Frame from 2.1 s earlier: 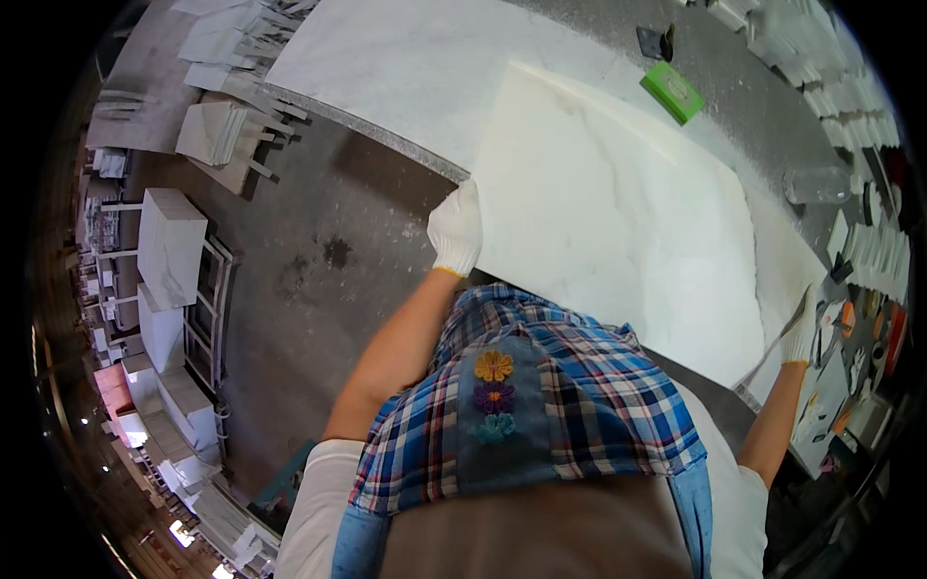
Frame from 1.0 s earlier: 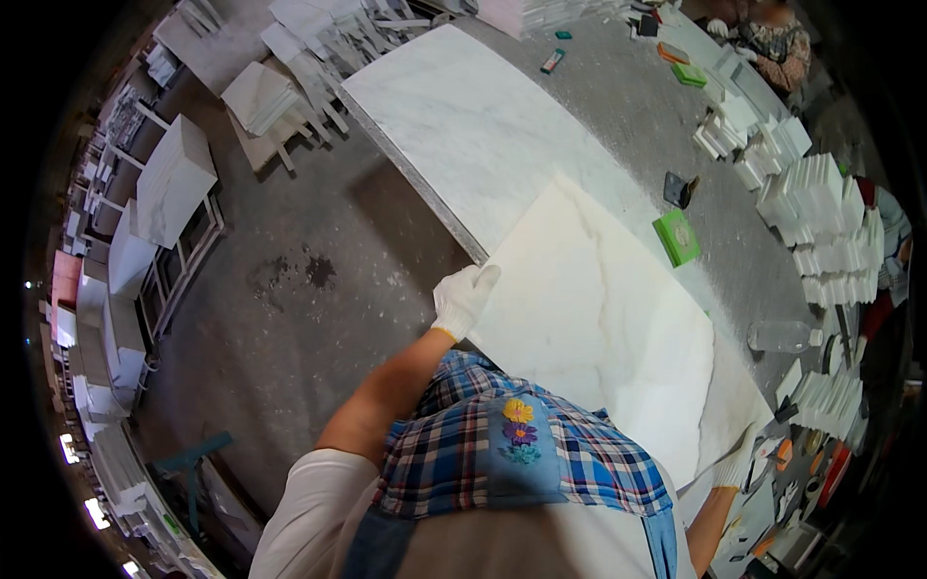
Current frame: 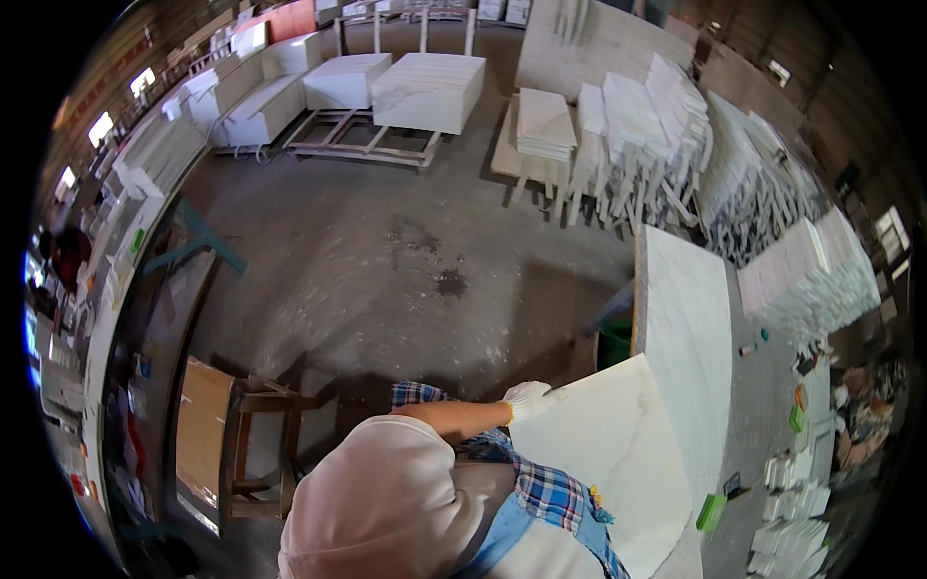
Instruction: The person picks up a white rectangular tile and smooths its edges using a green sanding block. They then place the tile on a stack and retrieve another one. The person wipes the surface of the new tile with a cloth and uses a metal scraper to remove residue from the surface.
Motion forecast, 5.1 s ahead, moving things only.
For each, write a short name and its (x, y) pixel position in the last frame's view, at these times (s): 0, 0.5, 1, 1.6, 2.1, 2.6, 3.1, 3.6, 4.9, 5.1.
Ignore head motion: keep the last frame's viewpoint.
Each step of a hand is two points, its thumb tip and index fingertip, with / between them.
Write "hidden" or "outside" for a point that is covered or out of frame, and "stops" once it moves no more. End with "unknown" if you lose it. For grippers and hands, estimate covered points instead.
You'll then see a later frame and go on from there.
white marble tile with a thin dark vein: (616, 470) (556, 364) (512, 268) (444, 179) (418, 148) (399, 121) (402, 123) (409, 133) stops
left hand: (566, 395)/(545, 402) (462, 297)/(456, 312) (377, 251)/(390, 276) (348, 191)/(346, 207) (339, 155)/(338, 166) (339, 115)/(336, 121) (353, 111)/(350, 117) (368, 123)/(368, 125) (378, 111)/(381, 119) (379, 108)/(382, 115)
right hand: outside (716, 480)/(710, 478) (655, 243)/(656, 253) (533, 113)/(534, 121) (505, 87)/(514, 101) (480, 77)/(489, 91) (478, 92)/(483, 105) (479, 110)/(474, 111) (445, 123)/(448, 129) (445, 117)/(449, 124)

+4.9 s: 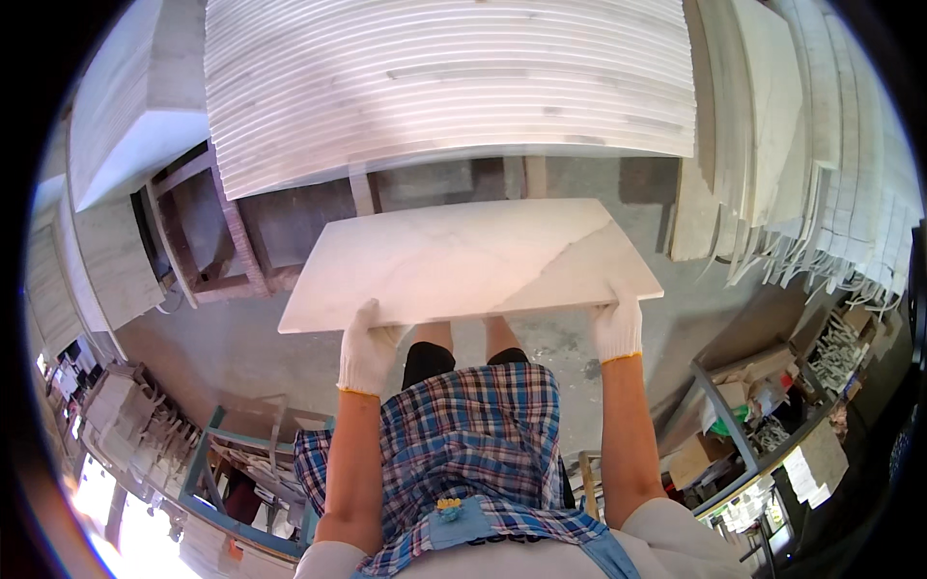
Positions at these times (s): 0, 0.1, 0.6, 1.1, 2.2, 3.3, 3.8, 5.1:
white marble tile with a thin dark vein: (471, 262) (470, 256) (467, 221) (473, 215) (457, 195) (426, 152) stops
left hand: (371, 301)/(384, 283) (367, 297)/(380, 279) (356, 254)/(370, 238) (362, 244)/(372, 226) (378, 216)/(380, 207) (362, 406)/(380, 414) (385, 433)/(391, 425) (324, 443)/(326, 440)
right hand: (617, 278)/(614, 264) (619, 271)/(619, 255) (626, 234)/(622, 223) (632, 223)/(628, 212) (668, 181)/(641, 182) (558, 307)/(555, 294) (582, 313)/(584, 291) (352, 410)/(372, 385)

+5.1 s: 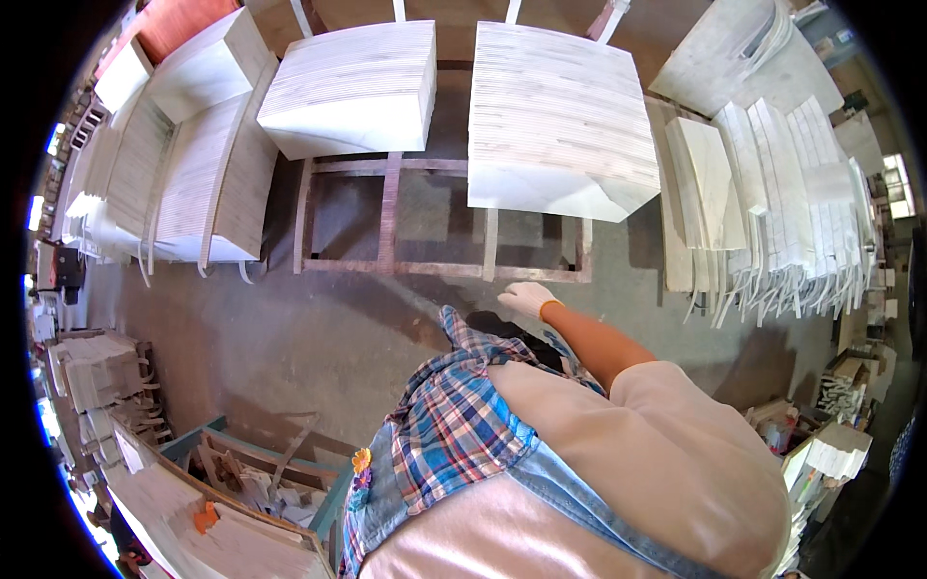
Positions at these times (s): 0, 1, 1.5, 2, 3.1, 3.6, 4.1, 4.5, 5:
white marble tile with a broad tan streak: (197, 83) (197, 83) (197, 83) (197, 83) (197, 83) (199, 84) (201, 83) (208, 97) (212, 115)
left hand: (392, 418)/(388, 425) (317, 401)/(331, 409) (250, 371)/(263, 378) (216, 364)/(228, 371) (169, 285)/(174, 292) (178, 232)/(181, 237) (169, 173)/(172, 180) (155, 115)/(159, 121) (147, 118)/(155, 119)
right hand: (499, 300)/(508, 299) (406, 249)/(416, 250) (330, 246)/(343, 245) (234, 236)/(247, 232) (259, 146)/(260, 154) (235, 36)/(253, 35) (245, 34)/(251, 38) (235, 52)/(244, 51) (258, 82)/(265, 75)

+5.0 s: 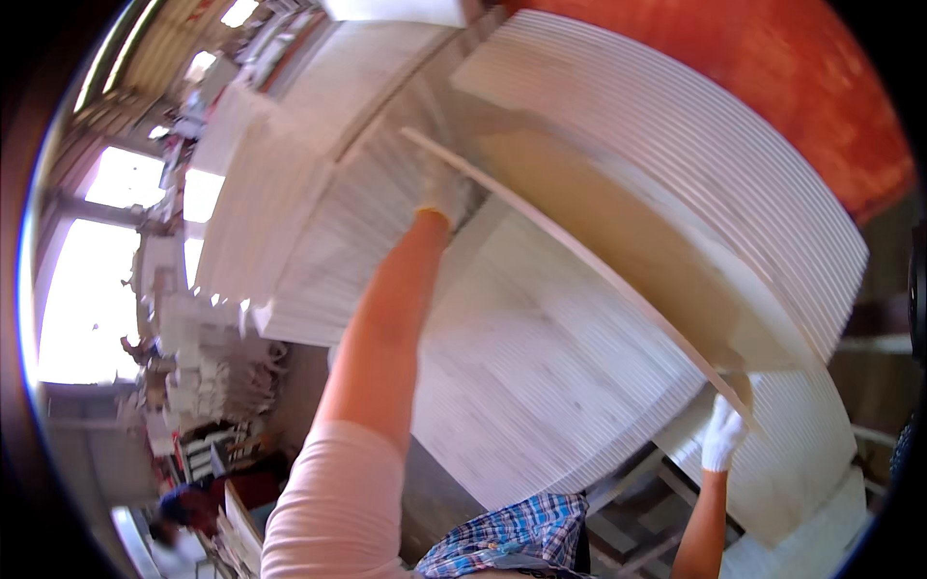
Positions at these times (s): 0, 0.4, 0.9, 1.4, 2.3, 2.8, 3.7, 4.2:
white marble tile with a broad tan streak: (587, 261) (599, 254) (541, 388) (452, 475) (508, 574) outside outside outside
left hand: (429, 146)/(447, 146) (440, 156)/(469, 154) (363, 332)/(387, 348) (346, 447)/(365, 450) (371, 495)/(388, 489) outside/(501, 565) outside/(603, 577) outside
right hand: (725, 396)/(739, 381) (736, 390)/(743, 380) (717, 485)/(732, 467) (585, 546)/(630, 521) outside outside outside outside

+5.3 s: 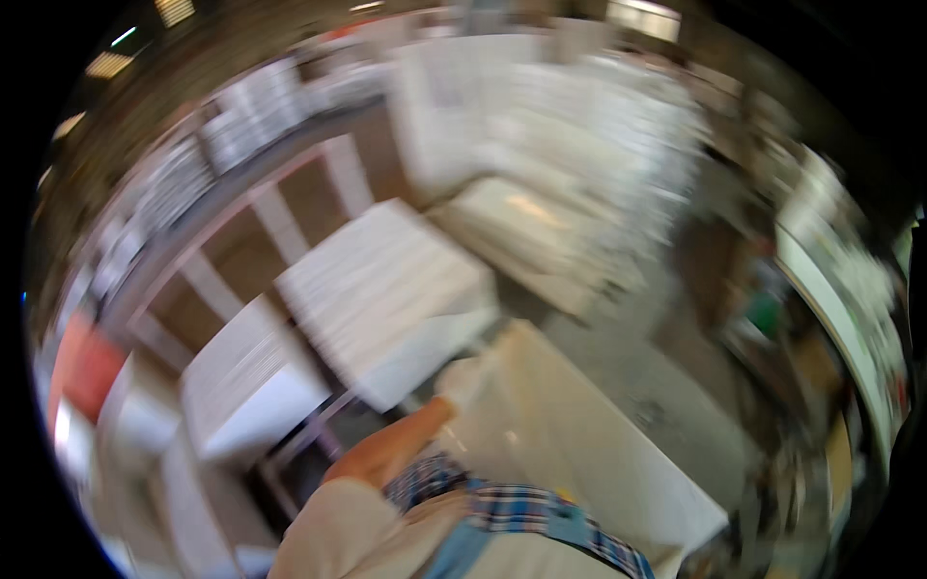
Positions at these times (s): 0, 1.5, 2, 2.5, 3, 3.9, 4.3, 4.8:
white marble tile with a broad tan streak: (579, 441) (807, 412) (827, 388) (842, 358) (842, 351) stops
left hand: (486, 364)/(480, 374) (799, 327)/(786, 337) (810, 316)/(799, 326) (827, 296)/(816, 299) (823, 300)/(812, 306) (833, 305)/(825, 310) (834, 321)/(829, 321) (833, 333)/(826, 336)
right hand: (683, 532)/(684, 526) (808, 505)/(797, 508) (841, 458)/(833, 463) (862, 413)/(854, 423) (862, 382)/(858, 391) (867, 374)/(868, 377) (864, 388)/(867, 388) (864, 389)/(866, 388)

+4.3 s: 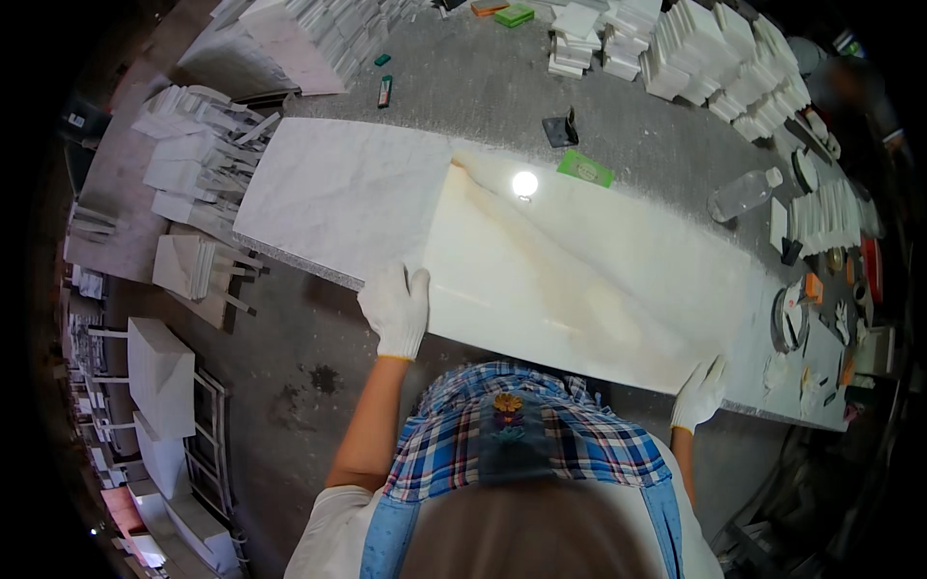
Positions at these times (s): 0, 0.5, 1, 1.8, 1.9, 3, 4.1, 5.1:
white marble tile with a broad tan streak: (582, 278) (577, 279) (592, 290) (593, 287) (592, 286) (609, 294) (591, 281) (581, 274)
small white cloth: (775, 372) (775, 372) (775, 372) (774, 364) (772, 362) (705, 362) (674, 351) (686, 333)
left hand: (422, 270)/(402, 276) (433, 299)/(411, 311) (427, 301)/(401, 316) (419, 313)/(400, 325) (420, 314)/(400, 325) (698, 375)/(695, 341) (679, 353)/(674, 334) (681, 338)/(684, 316)
right hand: (705, 363)/(724, 356) (706, 362)/(725, 352) (716, 354)/(731, 348) (768, 362)/(784, 358) (767, 360)/(782, 356) (709, 382)/(725, 368) (730, 359)/(737, 349) (734, 355)/(740, 346)

